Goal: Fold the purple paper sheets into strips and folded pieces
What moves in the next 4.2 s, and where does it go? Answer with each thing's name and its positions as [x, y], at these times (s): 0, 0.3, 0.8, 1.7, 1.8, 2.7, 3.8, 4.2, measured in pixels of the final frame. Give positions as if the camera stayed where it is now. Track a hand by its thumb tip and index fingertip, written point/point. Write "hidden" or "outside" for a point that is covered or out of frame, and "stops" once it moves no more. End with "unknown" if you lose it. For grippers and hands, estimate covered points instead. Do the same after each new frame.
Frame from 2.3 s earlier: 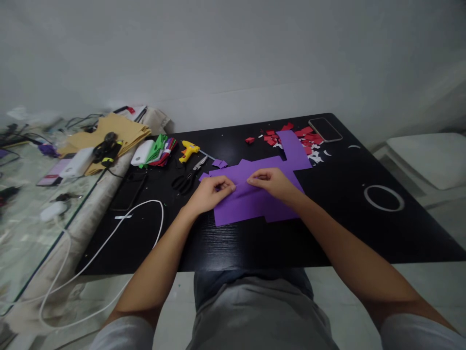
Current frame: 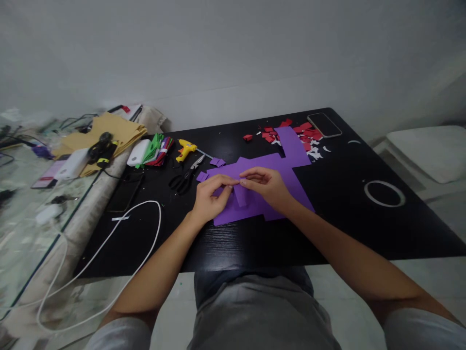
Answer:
left hand: [232, 185]/[237, 186] [234, 182]/[232, 177] [236, 181]/[236, 184] [235, 181]/[235, 183] [235, 181]/[235, 183] [235, 177]/[233, 183] [240, 183]/[235, 182] [241, 186]/[238, 184]

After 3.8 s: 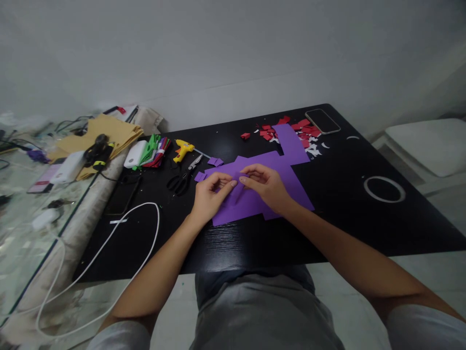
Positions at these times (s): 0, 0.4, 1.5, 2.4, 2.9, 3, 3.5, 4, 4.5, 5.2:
left hand: [238, 183]/[233, 182] [240, 186]/[236, 184] [235, 179]/[230, 181] [232, 179]/[231, 181] [234, 179]/[231, 183] [234, 179]/[231, 183] [234, 177]/[230, 183] [226, 175]/[228, 177] [221, 169]/[231, 172] [227, 178]/[231, 174]
right hand: [238, 180]/[240, 174] [238, 177]/[239, 178] [238, 177]/[241, 178] [235, 183]/[238, 184] [238, 176]/[239, 186] [236, 179]/[238, 184] [237, 180]/[240, 183] [236, 181]/[240, 183] [234, 187]/[236, 175] [238, 180]/[239, 172]

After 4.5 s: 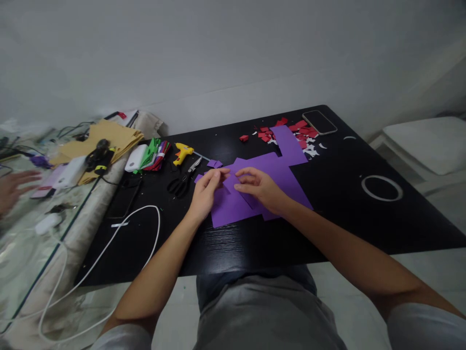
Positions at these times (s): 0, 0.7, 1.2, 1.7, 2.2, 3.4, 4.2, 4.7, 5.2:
folded purple paper strip: [232, 182] [235, 189] [234, 190] [234, 184] [233, 184] [229, 189] [230, 195] [233, 193] [237, 191]
left hand: [220, 171]/[230, 174] [226, 180]/[230, 176] [229, 182]/[228, 172] [239, 194]/[234, 174] [231, 186]/[233, 176] [223, 174]/[226, 179] [228, 181]/[231, 186] [235, 188]/[231, 186] [231, 181]/[228, 180]
right hand: [233, 188]/[235, 177] [237, 181]/[238, 174] [237, 180]/[240, 177] [244, 179]/[238, 170] [242, 178]/[242, 167] [238, 181]/[238, 177] [237, 183]/[236, 182] [238, 185]/[238, 179] [241, 185]/[239, 180]

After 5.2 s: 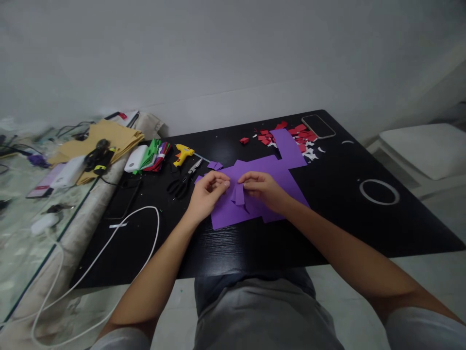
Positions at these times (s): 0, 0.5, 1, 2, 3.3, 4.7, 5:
folded purple paper strip: [237, 193] [239, 193] [240, 202] [238, 199] stops
left hand: [232, 182]/[228, 181] [234, 186]/[233, 183] [228, 198]/[245, 198] [228, 201]/[235, 194] [235, 186]/[233, 191] stops

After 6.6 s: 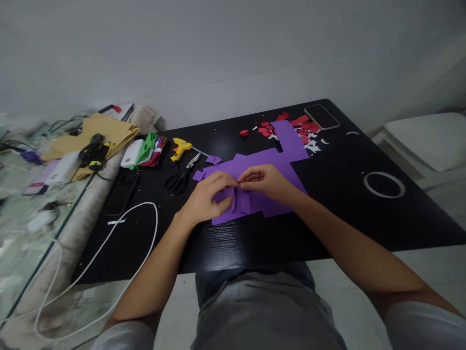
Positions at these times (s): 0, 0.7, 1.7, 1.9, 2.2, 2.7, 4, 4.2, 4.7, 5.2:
folded purple paper strip: [240, 197] [237, 194] [234, 196] [234, 196] [233, 195] [234, 196] [242, 200] [242, 197] [243, 199] [242, 188]
left hand: [228, 196]/[240, 190] [227, 188]/[235, 185] [227, 187]/[232, 184] [227, 187]/[232, 184] [225, 188]/[232, 184] [227, 188]/[232, 184] [233, 192]/[235, 185] [232, 191]/[234, 185] [235, 194]/[239, 189] [234, 183]/[231, 187]

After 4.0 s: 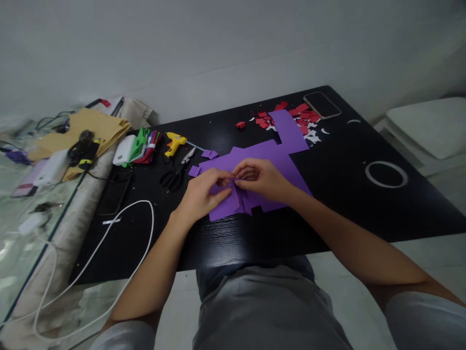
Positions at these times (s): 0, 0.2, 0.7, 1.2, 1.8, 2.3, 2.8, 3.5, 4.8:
folded purple paper strip: [240, 195] [239, 192] [240, 194] [239, 183] [236, 190] [237, 183] [232, 164] [226, 170] [224, 169]
left hand: [229, 187]/[232, 180] [229, 186]/[231, 180] [232, 190]/[236, 184] [231, 178]/[228, 182] [230, 178]/[231, 183] [227, 179]/[230, 180] [229, 174]/[221, 163] [235, 185]/[228, 173] [229, 183]/[225, 169]
right hand: [233, 185]/[233, 176] [232, 184]/[234, 178] [233, 188]/[233, 175] [233, 176]/[234, 169] [233, 180]/[236, 173] [235, 178]/[235, 173] [235, 173]/[238, 167] [236, 174]/[232, 171] [233, 180]/[232, 180]

